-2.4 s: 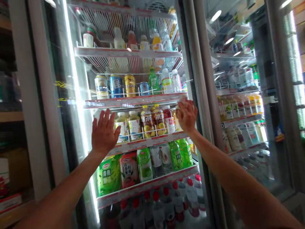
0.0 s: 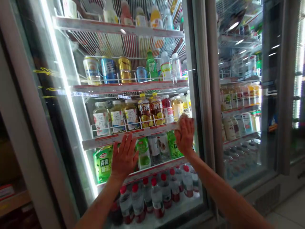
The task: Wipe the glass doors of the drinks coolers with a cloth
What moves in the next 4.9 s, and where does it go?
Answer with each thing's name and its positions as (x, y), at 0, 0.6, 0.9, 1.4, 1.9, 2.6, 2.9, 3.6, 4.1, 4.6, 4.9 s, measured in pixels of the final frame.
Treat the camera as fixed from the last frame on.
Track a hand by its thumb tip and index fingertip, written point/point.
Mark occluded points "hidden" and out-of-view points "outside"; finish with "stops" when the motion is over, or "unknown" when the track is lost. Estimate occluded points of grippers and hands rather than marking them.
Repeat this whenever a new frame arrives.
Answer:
small white cloth: (183, 123) (161, 143) (191, 135) (187, 139) (178, 150) (189, 158) (165, 170) (178, 160) (144, 162) (108, 190) (84, 175)
left hand: (138, 151)/(137, 139) (138, 151)/(137, 138) (138, 151)/(137, 138) (145, 165)/(140, 153) (145, 166)/(140, 155) (145, 182)/(142, 168) (146, 192)/(143, 176) (130, 201)/(127, 184) (116, 213)/(113, 194) (88, 223)/(86, 202) (75, 225)/(67, 206)
right hand: (177, 132)/(182, 120) (164, 154)/(159, 143) (186, 142)/(189, 131) (182, 147)/(185, 136) (177, 158)/(176, 148) (186, 167)/(185, 157) (167, 180)/(162, 170) (172, 172)/(171, 161) (146, 180)/(139, 171) (114, 201)/(99, 198) (91, 193)/(75, 187)

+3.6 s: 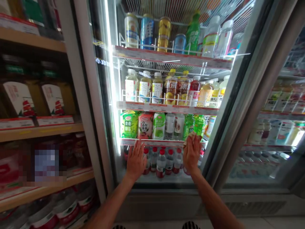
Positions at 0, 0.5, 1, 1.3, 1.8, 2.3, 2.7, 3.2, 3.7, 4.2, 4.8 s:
small white cloth: (192, 140) (161, 132) (131, 142) (116, 125) (125, 115) (152, 118) (175, 114) (185, 121) (202, 124) (196, 114) (229, 93)
left hand: (145, 155)/(145, 143) (134, 159)/(134, 146) (115, 157)/(115, 144) (108, 155)/(104, 142) (109, 144)/(104, 131) (131, 133)/(129, 118) (149, 127)/(150, 112) (166, 125)/(168, 111) (167, 125)/(170, 111) (164, 119)/(165, 105) (154, 109)/(152, 93)
right hand: (183, 147)/(186, 138) (160, 146)/(156, 137) (134, 151)/(125, 144) (120, 139)/(110, 131) (127, 128)/(118, 117) (154, 129)/(148, 119) (173, 125)/(170, 113) (184, 129)/(181, 119) (201, 129)/(201, 120) (196, 123)/(193, 113) (218, 101)/(227, 87)

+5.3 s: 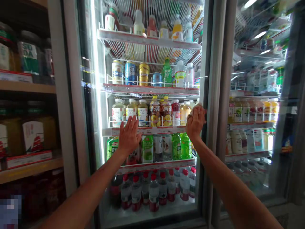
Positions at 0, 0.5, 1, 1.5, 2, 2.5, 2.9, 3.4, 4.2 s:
small white cloth: (197, 110) (186, 106) (173, 105) (172, 90) (138, 99) (105, 98) (86, 98) (107, 98) (164, 92)
left hand: (141, 133)/(139, 119) (137, 126)/(134, 112) (133, 120)/(131, 107) (126, 114)/(123, 101) (111, 112)/(108, 99) (88, 116)/(85, 102) (70, 117)/(67, 101) (83, 113)/(80, 98) (164, 97)/(161, 84)
right hand: (190, 118)/(194, 106) (182, 112)/(183, 101) (172, 110)/(170, 99) (169, 99)/(167, 87) (141, 107)/(133, 96) (111, 108)/(99, 98) (90, 107)/(78, 100) (115, 108)/(103, 99) (167, 104)/(169, 89)

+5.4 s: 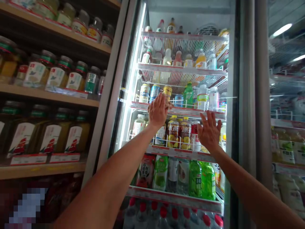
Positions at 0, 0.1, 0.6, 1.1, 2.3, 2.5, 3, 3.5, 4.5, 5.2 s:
small white cloth: (162, 102) (154, 98) (163, 108) (164, 113) (144, 120) (169, 136) (160, 145) (158, 145) (146, 153) (149, 162)
left hand: (167, 108)/(167, 96) (153, 104)/(154, 94) (165, 112)/(169, 105) (164, 117)/(169, 110) (147, 124)/(150, 114) (166, 143)/(174, 136) (159, 151)/(166, 144) (157, 152)/(164, 145) (146, 160)/(153, 152) (149, 169)/(155, 160)
right hand: (198, 124)/(201, 113) (198, 124)/(201, 113) (199, 124)/(201, 113) (198, 125)/(201, 114) (190, 133)/(193, 122) (187, 137)/(187, 125) (184, 138)/(188, 126) (183, 142)/(187, 129) (183, 145)/(186, 132) (181, 156)/(182, 143)

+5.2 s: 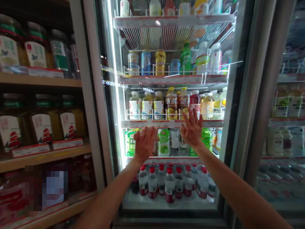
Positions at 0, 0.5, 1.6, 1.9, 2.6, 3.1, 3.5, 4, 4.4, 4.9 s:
small white cloth: (151, 135) (159, 149) (153, 131) (167, 137) (167, 98) (161, 108) (225, 97) (225, 104) (190, 105) (205, 114)
left hand: (152, 141)/(156, 132) (154, 155)/(163, 151) (153, 139)/(162, 136) (166, 141)/(175, 138) (171, 108)/(176, 94) (155, 107)/(155, 97) (156, 120)/(154, 106) (156, 120)/(155, 106) (155, 122)/(154, 109) (154, 132)/(154, 120)
right hand: (181, 125)/(182, 112) (180, 133)/(177, 121) (180, 133)/(178, 121) (182, 134)/(181, 122) (202, 135)/(206, 122) (157, 115)/(157, 102) (218, 101)/(221, 89) (221, 107)/(224, 97) (188, 114)/(186, 101) (199, 123)/(202, 111)

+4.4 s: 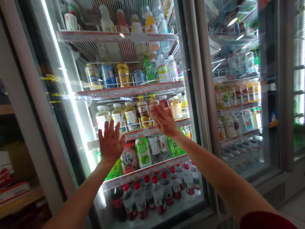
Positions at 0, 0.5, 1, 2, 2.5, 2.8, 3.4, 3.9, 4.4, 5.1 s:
small white cloth: (156, 112) (170, 118) (183, 128) (180, 140) (183, 147) (155, 168) (161, 171) (165, 170) (152, 178) (110, 189)
left hand: (126, 135)/(120, 123) (127, 145)/(122, 134) (129, 156)/(126, 145) (132, 171)/(129, 160) (138, 180)/(132, 167) (139, 181)/(134, 169) (138, 193)/(136, 178) (132, 201)/(131, 185) (124, 206)/(123, 188) (96, 227)/(95, 206)
right hand: (157, 120)/(151, 109) (168, 126)/(167, 115) (177, 135)/(179, 124) (177, 147)/(176, 138) (178, 153)/(179, 144) (160, 177)/(152, 170) (168, 179)/(160, 173) (169, 179)/(161, 172) (159, 184)/(148, 180) (120, 200)/(106, 196)

